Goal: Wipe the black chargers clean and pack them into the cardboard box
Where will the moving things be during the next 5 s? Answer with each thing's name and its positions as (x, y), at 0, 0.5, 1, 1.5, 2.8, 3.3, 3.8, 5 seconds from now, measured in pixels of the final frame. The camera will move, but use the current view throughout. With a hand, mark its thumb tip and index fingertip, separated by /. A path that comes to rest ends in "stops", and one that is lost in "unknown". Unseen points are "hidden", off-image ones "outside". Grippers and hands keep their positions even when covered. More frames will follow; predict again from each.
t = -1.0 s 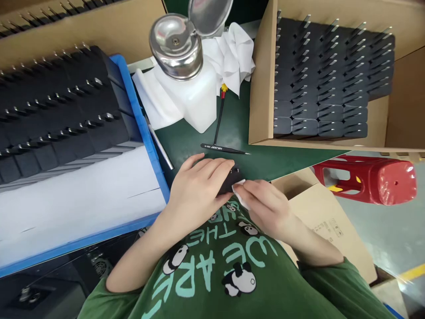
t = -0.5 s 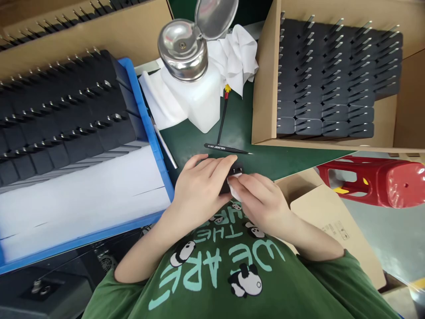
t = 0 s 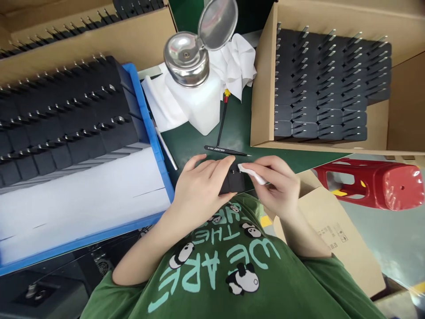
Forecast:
small white wiping cloth: (252, 174) (251, 176) (274, 170) (260, 166) (198, 167) (253, 152) (220, 189) (233, 145)
row of four black chargers: (226, 180) (227, 179) (213, 182) (213, 182) (208, 186) (210, 186) (212, 182) (214, 184)
left hand: (230, 184)/(233, 160) (231, 182)/(234, 161) (230, 205)/(236, 198) (197, 204)/(173, 170) (205, 205)/(211, 206) (202, 204)/(192, 176) (215, 186)/(218, 170) (209, 196)/(209, 164)
right hand: (258, 173)/(246, 169) (251, 177)/(240, 173) (267, 170)/(260, 166) (258, 165)/(250, 160) (199, 164)/(199, 176) (257, 155)/(245, 152) (221, 184)/(216, 179) (218, 199)/(217, 163)

